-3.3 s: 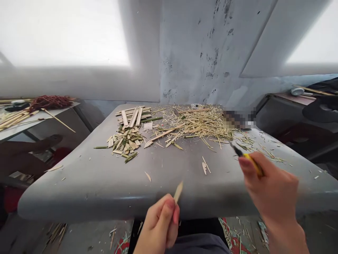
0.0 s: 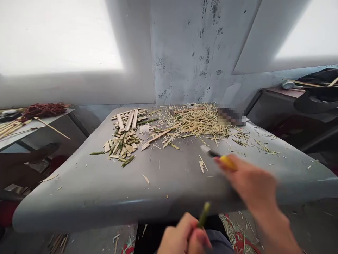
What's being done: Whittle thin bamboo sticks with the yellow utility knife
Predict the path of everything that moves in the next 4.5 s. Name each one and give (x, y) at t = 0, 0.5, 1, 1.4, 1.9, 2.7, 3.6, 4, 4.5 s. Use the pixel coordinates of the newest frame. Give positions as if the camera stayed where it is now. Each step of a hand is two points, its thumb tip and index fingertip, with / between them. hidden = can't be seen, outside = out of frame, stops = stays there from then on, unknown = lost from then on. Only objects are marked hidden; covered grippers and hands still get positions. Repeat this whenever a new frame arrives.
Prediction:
yellow and black utility knife: (224, 162) (209, 200) (231, 194) (210, 205) (238, 170) (275, 169) (252, 190) (272, 204) (232, 197)
short pointed green bamboo stick: (202, 222) (180, 200) (178, 202) (180, 205) (178, 199) (186, 219) (167, 192) (166, 187) (175, 167)
left hand: (199, 224)/(200, 246) (175, 202)/(179, 203) (177, 209)/(182, 208) (178, 209)/(182, 206) (177, 207)/(183, 202) (183, 225)/(196, 225) (170, 198)/(171, 192) (163, 195)/(160, 178) (177, 171)/(177, 166)
right hand: (222, 166)/(234, 172) (197, 210)/(206, 208) (225, 197)/(226, 195) (199, 213)/(208, 206) (231, 183)/(228, 187) (273, 171)/(267, 178) (268, 190)/(253, 176) (239, 186)/(241, 169) (205, 173)/(210, 163)

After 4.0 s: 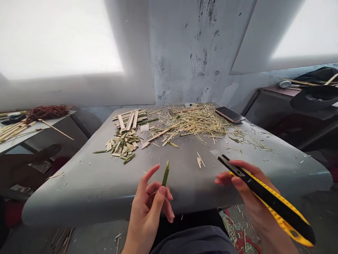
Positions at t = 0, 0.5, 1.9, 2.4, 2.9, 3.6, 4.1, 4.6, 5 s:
yellow and black utility knife: (261, 192) (224, 186) (219, 190) (224, 176) (207, 173) (202, 166) (191, 168) (189, 170) (188, 168)
short pointed green bamboo stick: (165, 179) (173, 162) (174, 164) (170, 161) (172, 162) (168, 163) (166, 166) stops
left hand: (162, 186)/(160, 171) (175, 164)/(175, 161) (174, 170)/(176, 166) (172, 165)/(172, 160) (172, 166)/(174, 163) (169, 165)/(169, 168) (166, 165)/(169, 176) (163, 165)/(167, 177) (166, 167)/(167, 179)
right hand: (233, 177)/(235, 162) (200, 166)/(205, 157) (194, 171)/(197, 165) (205, 158)/(210, 150) (209, 166)/(204, 145) (195, 168)/(189, 161) (182, 173)/(184, 167) (179, 177)/(186, 172) (178, 173)/(188, 172)

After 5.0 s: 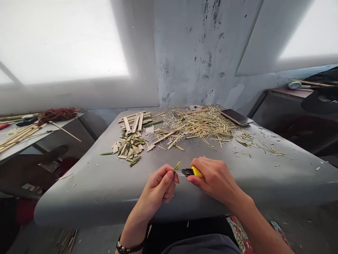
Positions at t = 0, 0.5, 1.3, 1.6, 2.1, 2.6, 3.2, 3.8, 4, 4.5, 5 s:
yellow and black utility knife: (196, 172) (200, 175) (205, 180) (207, 178) (205, 177) stops
short pointed green bamboo stick: (173, 172) (181, 178) (190, 185) (194, 183) (185, 185) (192, 182) (188, 180) (187, 179) (187, 180) (176, 180) (182, 181)
left hand: (173, 170)/(175, 183) (181, 177)/(183, 192) (188, 186)/(192, 202) (193, 183)/(197, 199) (183, 186)/(188, 203) (192, 183)/(195, 199) (185, 181)/(194, 196) (184, 180)/(192, 196) (184, 181)/(191, 197) (173, 179)/(181, 196) (179, 180)/(186, 197)
right hand: (186, 177)/(196, 176) (194, 187)/(199, 178) (194, 168)/(202, 178) (196, 166)/(205, 178) (196, 165)/(200, 176) (197, 164)/(200, 175) (197, 165)/(199, 174) (196, 165)/(201, 175) (196, 164)/(202, 175) (199, 162)/(203, 173) (197, 164)/(202, 175)

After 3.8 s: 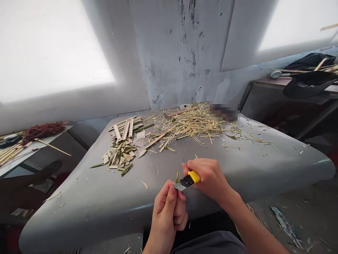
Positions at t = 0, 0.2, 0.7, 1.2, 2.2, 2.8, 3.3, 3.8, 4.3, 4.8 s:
short pointed green bamboo stick: (176, 184) (176, 185) (164, 187) (171, 187) (186, 186) (181, 183) (178, 183) (176, 186) (184, 187) (179, 181)
left hand: (172, 186)/(182, 201) (172, 187)/(181, 202) (161, 186)/(170, 203) (167, 186)/(176, 203) (182, 190)/(189, 205) (178, 187)/(188, 200) (174, 185)/(184, 198) (171, 186)/(179, 202) (181, 189)/(186, 204) (177, 183)/(184, 197)

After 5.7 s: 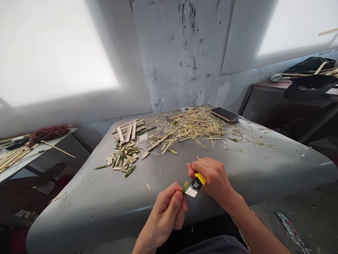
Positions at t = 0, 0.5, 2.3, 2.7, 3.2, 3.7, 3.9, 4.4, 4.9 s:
yellow and black utility knife: (199, 180) (202, 179) (202, 170) (202, 169) (202, 170) (203, 169) (203, 169) (201, 169) (198, 168)
short pointed green bamboo stick: (183, 191) (190, 187) (188, 180) (188, 179) (187, 180) (188, 177) (188, 179) (186, 174) (181, 172)
left hand: (179, 191)/(183, 209) (189, 188)/(192, 205) unknown
right hand: (190, 167)/(195, 178) (191, 168)/(196, 178) (194, 161)/(203, 173) (194, 162)/(202, 173) (193, 161)/(201, 172) (193, 161)/(203, 172) (193, 161)/(202, 172) (192, 162)/(201, 173) (193, 160)/(198, 171)

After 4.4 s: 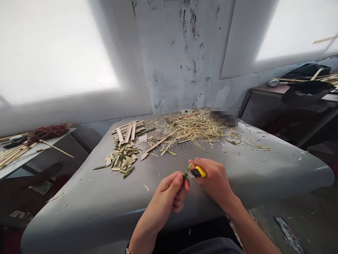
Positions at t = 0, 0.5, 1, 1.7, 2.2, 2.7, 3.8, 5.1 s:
short pointed green bamboo stick: (184, 176) (180, 174) (178, 173) (172, 175) (176, 175) (186, 183) (179, 173) (178, 177)
left hand: (182, 174)/(187, 191) (178, 172)/(183, 185) (176, 172)/(180, 185) (171, 173)/(173, 186) (174, 175)/(177, 190) (184, 181)/(186, 201) (178, 172)/(183, 180) (177, 175)/(178, 186)

